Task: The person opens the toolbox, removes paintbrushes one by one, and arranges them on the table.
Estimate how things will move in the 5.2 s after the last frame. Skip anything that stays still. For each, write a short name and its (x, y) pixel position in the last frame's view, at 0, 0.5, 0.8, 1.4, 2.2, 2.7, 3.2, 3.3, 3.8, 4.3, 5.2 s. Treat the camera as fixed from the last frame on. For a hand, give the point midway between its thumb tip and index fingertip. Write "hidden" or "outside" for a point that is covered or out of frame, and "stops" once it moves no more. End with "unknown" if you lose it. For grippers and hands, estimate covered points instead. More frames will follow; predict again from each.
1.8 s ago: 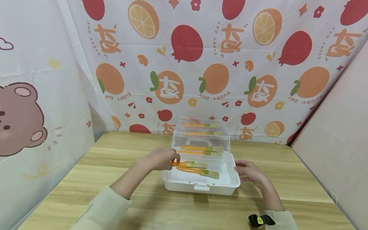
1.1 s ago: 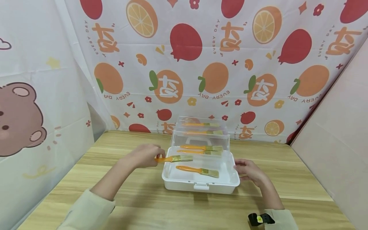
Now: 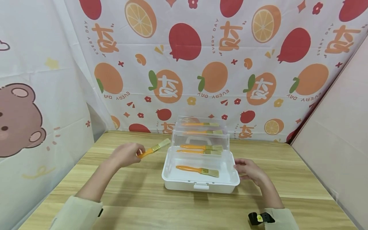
orange-handled paintbrush: (152, 150) (146, 153) (147, 156) (149, 160) (153, 164) stops
left hand: (131, 158) (131, 161) (132, 164) (138, 164) (142, 168) (142, 168) (142, 168) (142, 168) (142, 169) (148, 157) (184, 165)

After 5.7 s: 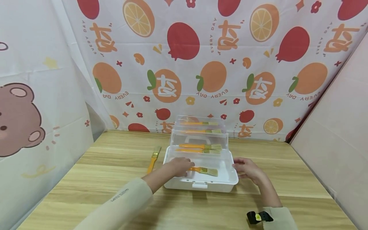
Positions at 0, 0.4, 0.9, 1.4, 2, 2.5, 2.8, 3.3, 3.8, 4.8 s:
orange-handled paintbrush: (196, 169) (197, 169) (196, 168) (194, 168) (193, 170) (193, 171) (192, 171) (192, 168) (191, 164) (178, 155)
left hand: (180, 172) (182, 169) (182, 167) (180, 168) (177, 171) (176, 172) (175, 172) (174, 170) (172, 167) (159, 159)

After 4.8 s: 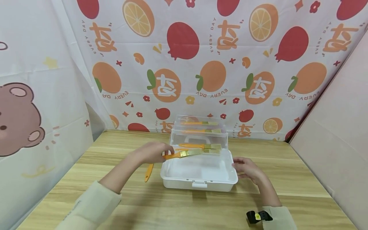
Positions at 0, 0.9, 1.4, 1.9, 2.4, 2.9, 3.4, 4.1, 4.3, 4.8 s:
orange-handled paintbrush: (179, 155) (158, 150) (145, 149) (141, 155) (143, 159) (144, 159) (144, 161) (144, 160) (144, 161) (150, 156)
left hand: (159, 159) (142, 156) (135, 156) (132, 159) (133, 163) (134, 164) (134, 165) (134, 165) (134, 165) (141, 155)

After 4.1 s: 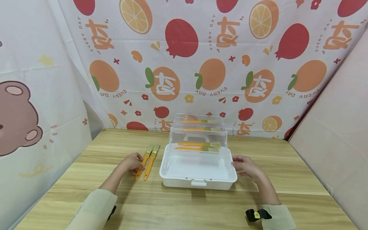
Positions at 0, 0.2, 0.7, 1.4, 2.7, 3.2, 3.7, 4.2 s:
left hand: (133, 166) (133, 166) (140, 155) (174, 146) (183, 149) stops

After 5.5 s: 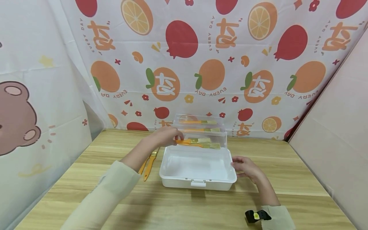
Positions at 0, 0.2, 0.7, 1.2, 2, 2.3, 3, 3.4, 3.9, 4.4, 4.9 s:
orange-handled paintbrush: (190, 141) (187, 141) (179, 141) (168, 141) (143, 144) (140, 145) (137, 157) (136, 161) stops
left hand: (170, 145) (167, 145) (157, 145) (146, 146) (130, 149) (128, 150) (126, 159) (126, 164) stops

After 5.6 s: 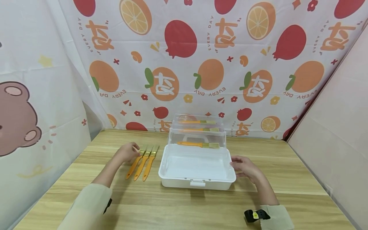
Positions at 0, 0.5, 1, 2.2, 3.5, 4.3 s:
left hand: (129, 153) (147, 138) (171, 137) (182, 144) (179, 142) (175, 140)

